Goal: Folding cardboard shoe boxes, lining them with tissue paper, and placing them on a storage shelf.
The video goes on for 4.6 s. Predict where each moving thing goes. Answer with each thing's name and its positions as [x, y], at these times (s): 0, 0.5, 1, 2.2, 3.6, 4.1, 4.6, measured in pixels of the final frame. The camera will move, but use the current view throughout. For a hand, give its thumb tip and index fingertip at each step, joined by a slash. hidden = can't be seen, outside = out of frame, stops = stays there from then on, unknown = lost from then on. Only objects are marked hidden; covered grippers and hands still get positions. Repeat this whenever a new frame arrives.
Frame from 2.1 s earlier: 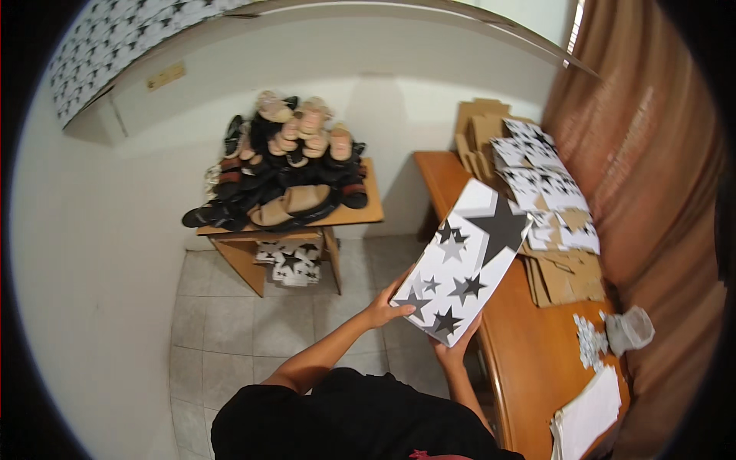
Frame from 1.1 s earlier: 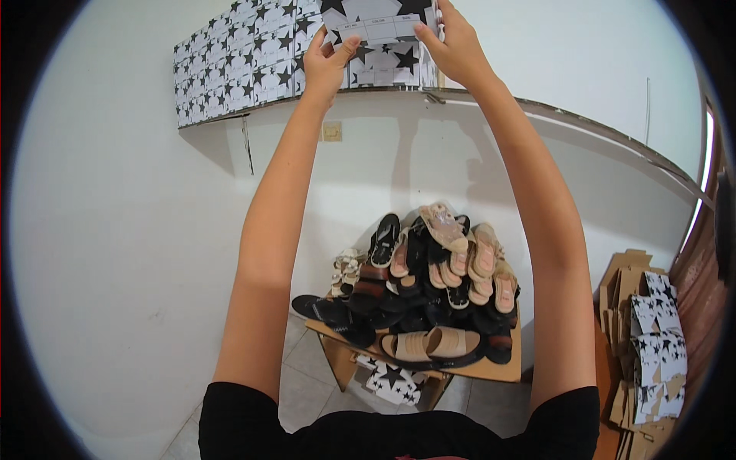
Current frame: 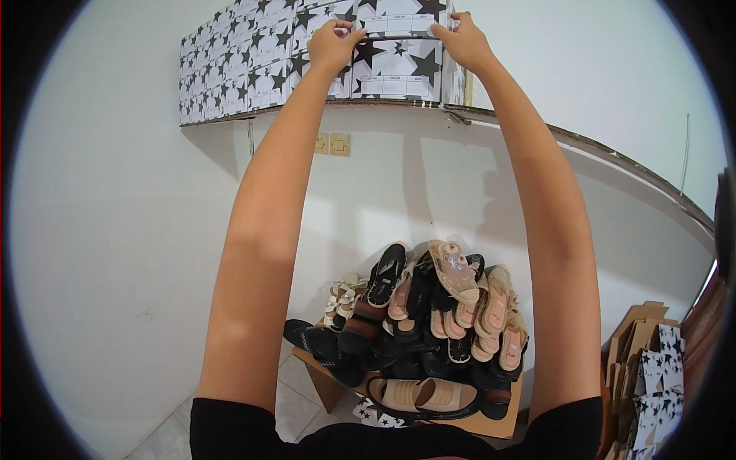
left hand: [367, 32]/[351, 28] [379, 50]/[369, 36] [520, 177]/[514, 156] unknown
right hand: [429, 29]/[454, 17] [441, 50]/[465, 29] [504, 253]/[511, 223] unknown

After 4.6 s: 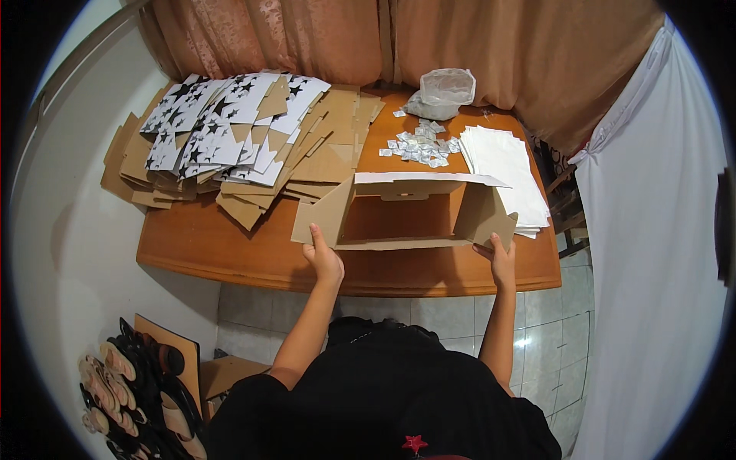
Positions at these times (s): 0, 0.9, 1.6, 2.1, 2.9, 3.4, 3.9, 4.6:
star-patterned shoe box: [405, 213] [404, 230] [405, 231] [408, 229] [408, 230] [405, 232] [405, 227] [402, 224]
left hand: [310, 225]/[318, 219] [310, 234]/[318, 228] [345, 243]/[336, 224] [376, 271]/[342, 215] [400, 277]/[389, 223] [399, 277]/[386, 224] [375, 244]/[352, 204] [390, 251]/[387, 236]
right hand: [494, 232]/[489, 228] [487, 250]/[480, 250] [488, 253]/[507, 250] [461, 216]/[479, 197] [504, 235]/[507, 231] [440, 232]/[459, 204] [434, 235]/[458, 203] [427, 230]/[452, 198]

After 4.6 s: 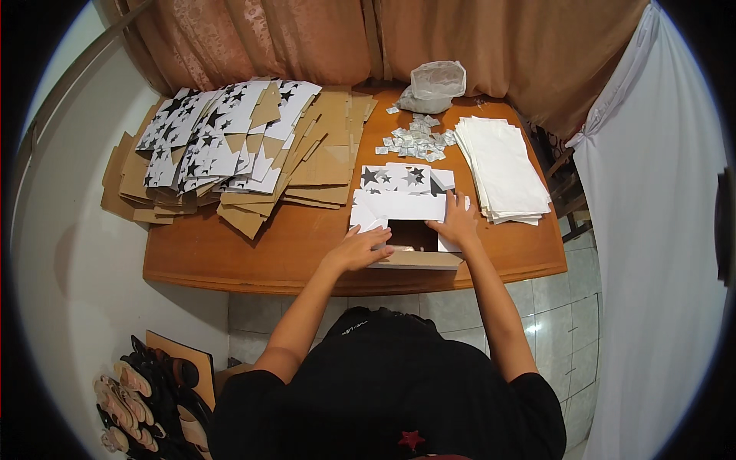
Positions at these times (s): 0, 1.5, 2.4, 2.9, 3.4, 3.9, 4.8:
star-patterned shoe box: [404, 221] [410, 224] [390, 180] [416, 198] [415, 209] [416, 189] [412, 189]
left hand: [393, 249]/[390, 234] [381, 227]/[360, 204] [396, 214]/[353, 185] [453, 260]/[466, 247] [369, 228]/[360, 212] [362, 216]/[360, 209] [360, 222]/[356, 197]
right hand: [429, 225]/[451, 191] [440, 229]/[453, 200] [444, 211]/[458, 196] [465, 201]/[461, 204] [462, 205]/[470, 199] [466, 174]/[475, 167] [442, 209]/[465, 185]

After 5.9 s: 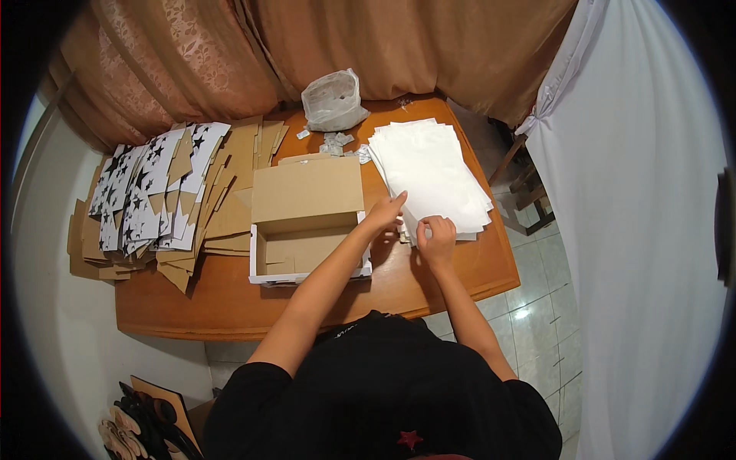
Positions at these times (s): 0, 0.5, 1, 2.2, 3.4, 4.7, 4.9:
white tissue paper sheet: [428, 182] [407, 191] [315, 220] [311, 218] [309, 236] stops
small silica gel packet: hidden hidden hidden hidden [346, 170] [308, 225] [302, 259]
left hand: [407, 198]/[401, 206] [393, 197]/[399, 190] [286, 239]/[292, 229] [338, 268]/[339, 265] [332, 227]/[324, 211] [271, 207]/[258, 200] [269, 204]/[259, 201]
right hand: [420, 225]/[422, 225] [400, 239]/[403, 232] [340, 213]/[339, 200] [325, 216]/[323, 190] [349, 172]/[348, 166] [317, 219]/[316, 214] [327, 196]/[332, 181]

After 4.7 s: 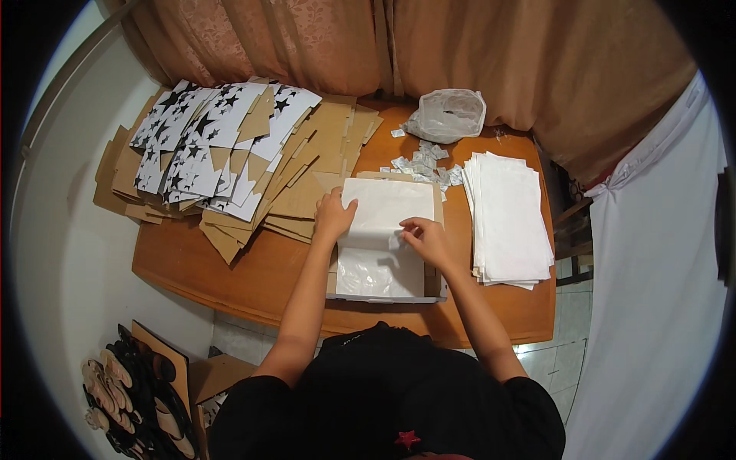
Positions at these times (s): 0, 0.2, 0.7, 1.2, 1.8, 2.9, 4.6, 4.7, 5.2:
star-patterned shoe box: [385, 245] [385, 245] [385, 245] [385, 245] [385, 245] [373, 263] [381, 284] stops
white tissue paper sheet: [385, 239] [385, 239] [387, 234] [382, 231] [383, 249] [381, 265] hidden hidden hidden
small silica gel packet: [399, 238] [383, 270] [383, 270] [383, 270] [383, 270] hidden hidden hidden hidden
left hand: [354, 202]/[340, 189] [353, 199]/[340, 190] [360, 210]/[343, 188] [348, 211]/[341, 191] [334, 223]/[340, 217] [332, 246]/[321, 228] [375, 304]/[384, 287] [370, 301]/[383, 286] [371, 297]/[384, 286]
right hand: [406, 233]/[405, 226] [420, 211]/[427, 197] [431, 200]/[448, 182] [426, 215]/[432, 204] [438, 233]/[435, 232] [441, 215]/[451, 207] [423, 284]/[427, 271] stops

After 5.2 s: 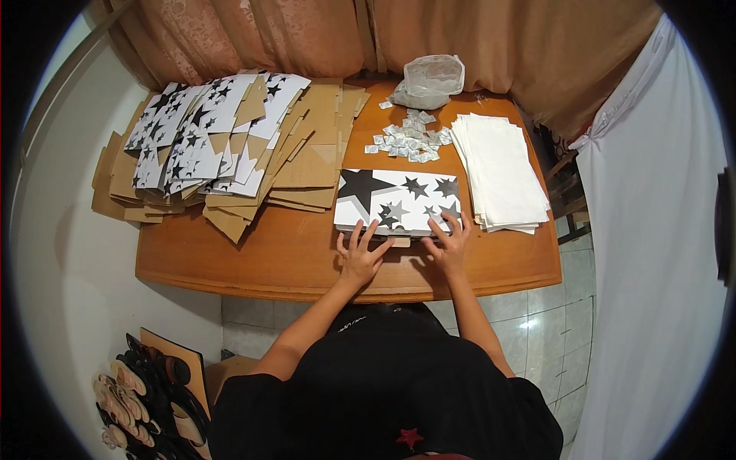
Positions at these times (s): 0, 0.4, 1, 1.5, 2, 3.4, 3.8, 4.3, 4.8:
star-patterned shoe box: [398, 204] [399, 204] [398, 203] [399, 202] [398, 202] [352, 280] [211, 424] hidden hidden
left hand: [381, 256]/[393, 241] [377, 232]/[378, 222] [387, 237]/[386, 231] [390, 241]/[391, 235] [388, 237]/[390, 233] [376, 331]/[339, 317] outside/[240, 458] unknown
right hand: [429, 235]/[431, 223] [426, 235]/[431, 223] [424, 235]/[427, 229] [402, 239]/[404, 236] [402, 234]/[402, 231] [411, 314]/[393, 278] [288, 427]/[247, 405] unknown

